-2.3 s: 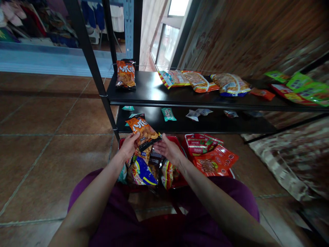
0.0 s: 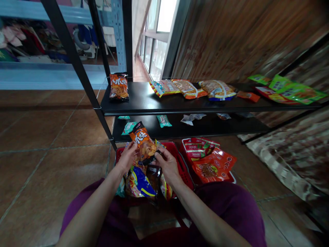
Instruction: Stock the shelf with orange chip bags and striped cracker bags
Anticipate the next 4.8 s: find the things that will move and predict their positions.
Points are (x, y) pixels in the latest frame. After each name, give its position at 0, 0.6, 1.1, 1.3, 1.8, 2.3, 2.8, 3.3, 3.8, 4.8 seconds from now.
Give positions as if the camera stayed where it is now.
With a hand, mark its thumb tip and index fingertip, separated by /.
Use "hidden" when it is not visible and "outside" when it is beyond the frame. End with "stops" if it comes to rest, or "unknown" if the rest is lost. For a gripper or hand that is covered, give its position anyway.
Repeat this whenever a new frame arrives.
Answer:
orange chip bag: (143, 143) (142, 148) (141, 147) (142, 150) (144, 152) (143, 154) (142, 153) (144, 152) (142, 150) (146, 152)
left hand: (138, 143)/(138, 141) (129, 138)/(136, 141) (127, 137)/(133, 138) (128, 139)/(134, 138) (133, 140)/(135, 139) (133, 141)/(133, 139) (131, 139)/(132, 138) (129, 138)/(131, 138) (129, 138)/(132, 138) (132, 139)/(136, 139)
right hand: (155, 151)/(155, 150) (148, 169)/(142, 168) (152, 166)/(155, 154) (158, 155)/(160, 153) (157, 158)/(159, 156) (156, 163)/(158, 159) (156, 162)/(160, 157) (159, 157)/(160, 157) (157, 156)/(159, 158) (159, 159)/(160, 157)

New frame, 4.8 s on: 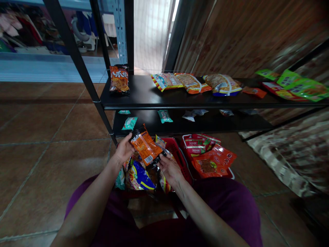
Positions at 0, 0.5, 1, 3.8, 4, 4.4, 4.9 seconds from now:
orange chip bag: (147, 148) (144, 145) (155, 136) (138, 154) (140, 149) (137, 131) (128, 97)
left hand: (132, 134)/(136, 134) (132, 134)/(136, 137) (129, 131)/(135, 130) (131, 135)/(130, 137) (133, 128)/(133, 131) (129, 109)/(130, 114) (123, 92)/(120, 91)
right hand: (159, 154)/(161, 153) (148, 163)/(148, 149) (165, 146)/(163, 139) (145, 161)/(143, 157) (147, 155)/(144, 152) (141, 138)/(140, 136) (134, 105)/(135, 107)

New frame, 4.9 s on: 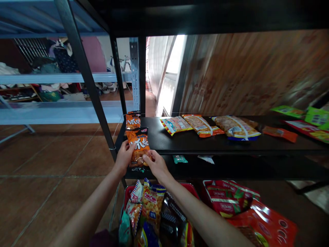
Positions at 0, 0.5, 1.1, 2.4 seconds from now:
orange chip bag: (138, 147) (133, 125) (132, 130) (132, 130)
left hand: (134, 143)/(132, 140) (129, 123)/(125, 116) (127, 127)/(126, 124) (132, 130)/(124, 126)
right hand: (144, 155)/(145, 156) (136, 134)/(137, 131) (136, 140)/(137, 132) (139, 127)/(136, 129)

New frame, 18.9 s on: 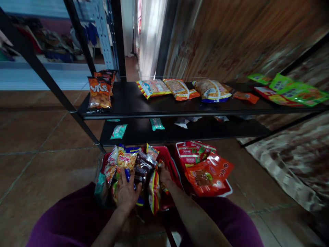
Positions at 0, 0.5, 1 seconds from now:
left hand: (137, 183)/(133, 171) (138, 182)/(135, 173) (133, 181)/(126, 169)

